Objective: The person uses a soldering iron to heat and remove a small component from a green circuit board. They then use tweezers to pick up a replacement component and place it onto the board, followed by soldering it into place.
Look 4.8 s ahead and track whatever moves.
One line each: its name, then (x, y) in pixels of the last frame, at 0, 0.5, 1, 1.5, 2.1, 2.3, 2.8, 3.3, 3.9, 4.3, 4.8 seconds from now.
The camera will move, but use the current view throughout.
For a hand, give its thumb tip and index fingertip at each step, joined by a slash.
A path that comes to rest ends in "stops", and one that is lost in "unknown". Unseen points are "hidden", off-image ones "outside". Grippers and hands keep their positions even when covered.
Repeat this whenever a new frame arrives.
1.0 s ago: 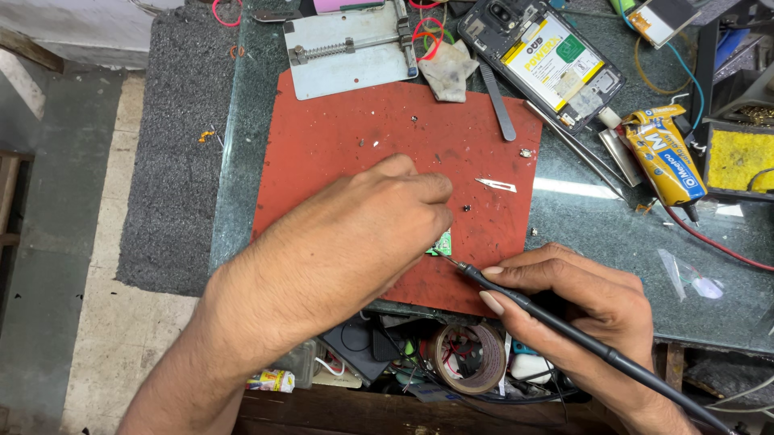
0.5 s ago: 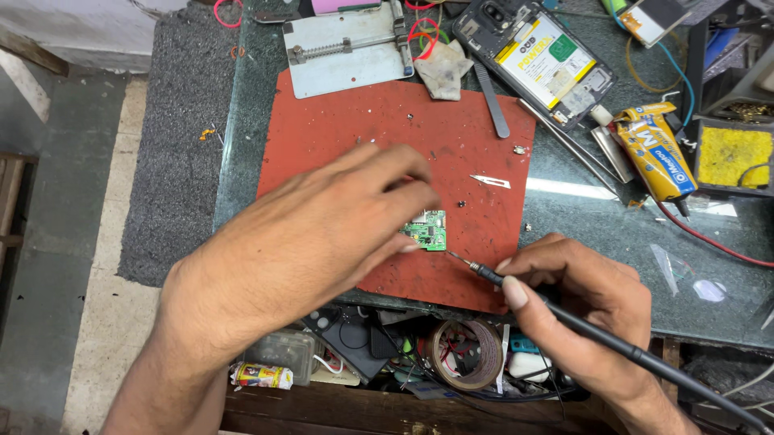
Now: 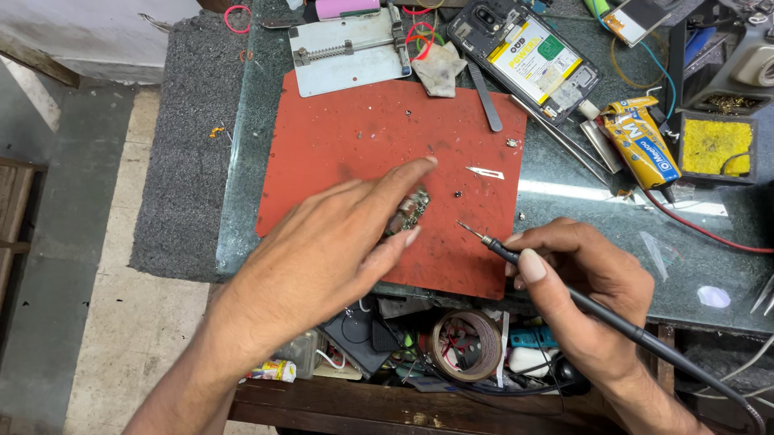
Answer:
black soldering iron: (589, 304) (585, 301) (579, 301) (579, 298) (579, 331) (583, 333) (578, 330) (567, 346) (571, 339) (566, 334) (560, 334)
small green circuit board: (409, 211) (401, 237) (398, 237) (408, 234) (433, 239) (436, 238) (445, 239) (444, 242) (448, 245) stops
left hand: (414, 242)/(421, 161) (399, 273)/(399, 199) (394, 277)/(386, 206) (412, 275)/(391, 203) (437, 278)/(419, 205) (445, 279)/(423, 202) (456, 284)/(428, 181) (448, 291)/(433, 202) (440, 278)/(422, 217) (425, 273)/(426, 227) (425, 275)/(430, 229)
right hand: (526, 260)/(517, 246) (524, 257)/(517, 242) (517, 258)/(515, 238) (502, 263)/(508, 237) (503, 280)/(515, 264) (504, 282)/(517, 266) (490, 275)/(505, 267) (491, 290)/(498, 277) (496, 289)/(501, 277) (490, 289)/(496, 276) (485, 288)/(491, 278)

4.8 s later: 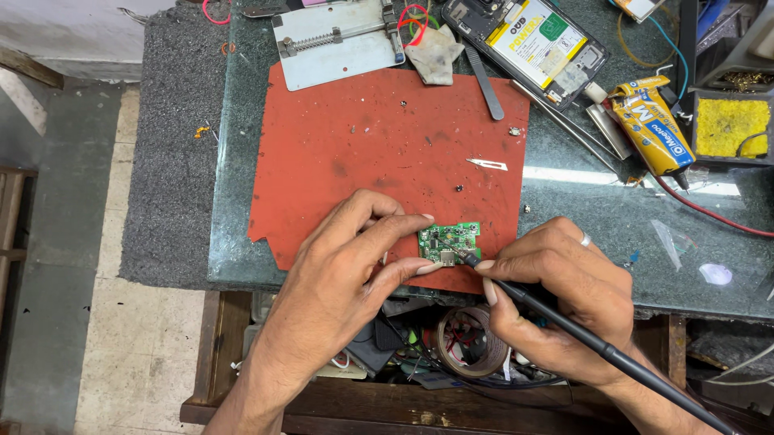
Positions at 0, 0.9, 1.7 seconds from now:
left hand: (425, 271)/(428, 222) (423, 270)/(427, 224) (420, 241)/(426, 227)

